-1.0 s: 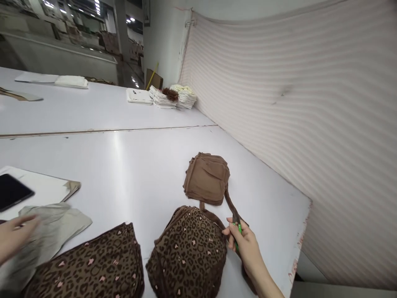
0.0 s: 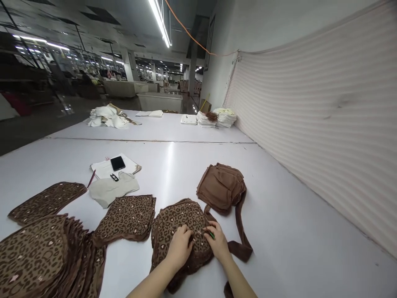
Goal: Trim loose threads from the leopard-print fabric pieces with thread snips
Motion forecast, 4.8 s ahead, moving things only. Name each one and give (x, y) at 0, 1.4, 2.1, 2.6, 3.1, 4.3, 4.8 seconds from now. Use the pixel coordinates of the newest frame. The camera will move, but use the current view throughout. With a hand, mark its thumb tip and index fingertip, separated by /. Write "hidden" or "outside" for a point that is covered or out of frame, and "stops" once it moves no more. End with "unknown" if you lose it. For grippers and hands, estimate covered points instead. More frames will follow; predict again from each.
green-handled thread snips: (209, 233) (213, 232) (209, 254) (207, 252) (205, 251) (212, 252) (142, 225)
leopard-print fabric piece: (180, 233) (179, 232) (178, 231) (178, 229) (178, 228) (168, 249) (37, 272)
left hand: (190, 240)/(195, 235) (195, 231)/(199, 233) (196, 233)/(199, 235) (197, 234)/(198, 239) (197, 234)/(199, 238) (150, 250)/(149, 259) (51, 234)/(64, 218)
right hand: (207, 233)/(204, 230) (207, 231)/(208, 228) (204, 237)/(199, 248) (204, 237)/(199, 249) (204, 239)/(199, 249) (203, 248)/(206, 245) (118, 234)/(132, 219)

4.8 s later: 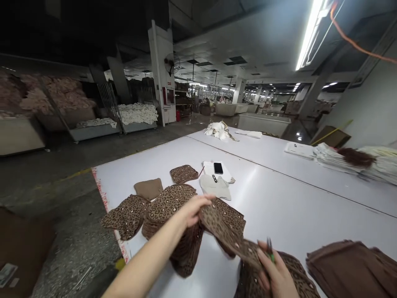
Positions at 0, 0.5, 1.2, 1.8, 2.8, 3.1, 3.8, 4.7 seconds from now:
green-handled thread snips: (271, 252) (202, 234) outside outside outside outside outside hidden
leopard-print fabric piece: (228, 232) (173, 213) (175, 203) stops
leopard-print fabric piece: (288, 277) (288, 277) outside outside outside (291, 296) outside (250, 240)
left hand: (211, 204)/(215, 197) (154, 205)/(151, 203) outside outside outside outside outside (228, 211)/(226, 207)
right hand: (251, 242)/(252, 233) (196, 233)/(195, 232) outside outside outside outside outside unknown

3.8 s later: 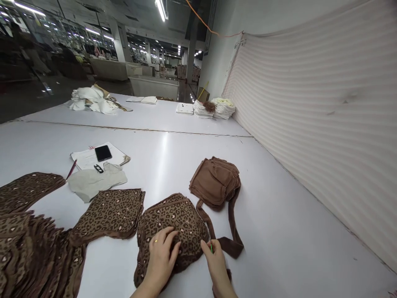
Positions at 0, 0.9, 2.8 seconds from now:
leopard-print fabric piece: (171, 232) (51, 266) outside
left hand: (175, 242)/(176, 234) (53, 227)/(48, 224) unknown

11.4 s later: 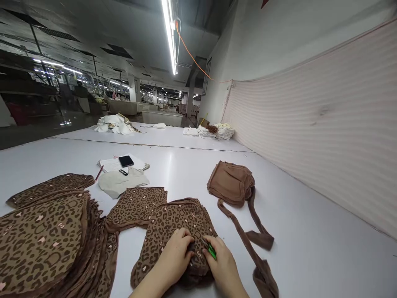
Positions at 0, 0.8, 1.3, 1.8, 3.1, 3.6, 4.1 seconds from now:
green-handled thread snips: (210, 250) (215, 245) (209, 268) (207, 268) (215, 247) (219, 245) (165, 186)
leopard-print fabric piece: (175, 238) (175, 236) (175, 236) (176, 236) (176, 234) (178, 238) (138, 197)
left hand: (188, 250)/(196, 243) (191, 238)/(196, 242) (192, 242)/(198, 243) (194, 244)/(197, 248) (188, 250)/(189, 242) (178, 265)/(187, 236) (86, 194)/(110, 170)
right hand: (208, 249)/(202, 240) (206, 241)/(206, 239) (204, 245)/(198, 259) (200, 245)/(197, 259) (207, 243)/(209, 240) (208, 248)/(208, 241) (150, 187)/(158, 182)

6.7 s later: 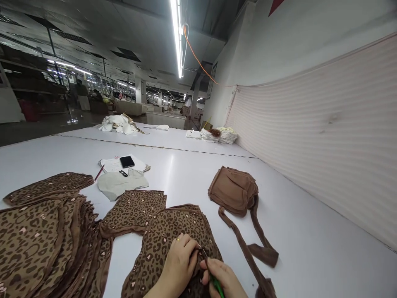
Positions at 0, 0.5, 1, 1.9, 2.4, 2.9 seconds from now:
green-handled thread snips: (215, 280) (210, 283) (209, 287) (208, 289) stops
left hand: (193, 249)/(198, 251) (193, 255)/(199, 260) (195, 260)/(199, 265) (193, 262)/(200, 263) (191, 258)/(199, 258) (190, 260)/(199, 260)
right hand: (210, 255)/(201, 267) (204, 257)/(199, 274) (203, 259)/(200, 276) (202, 263)/(201, 281) (204, 265)/(198, 278) (203, 266)/(197, 280)

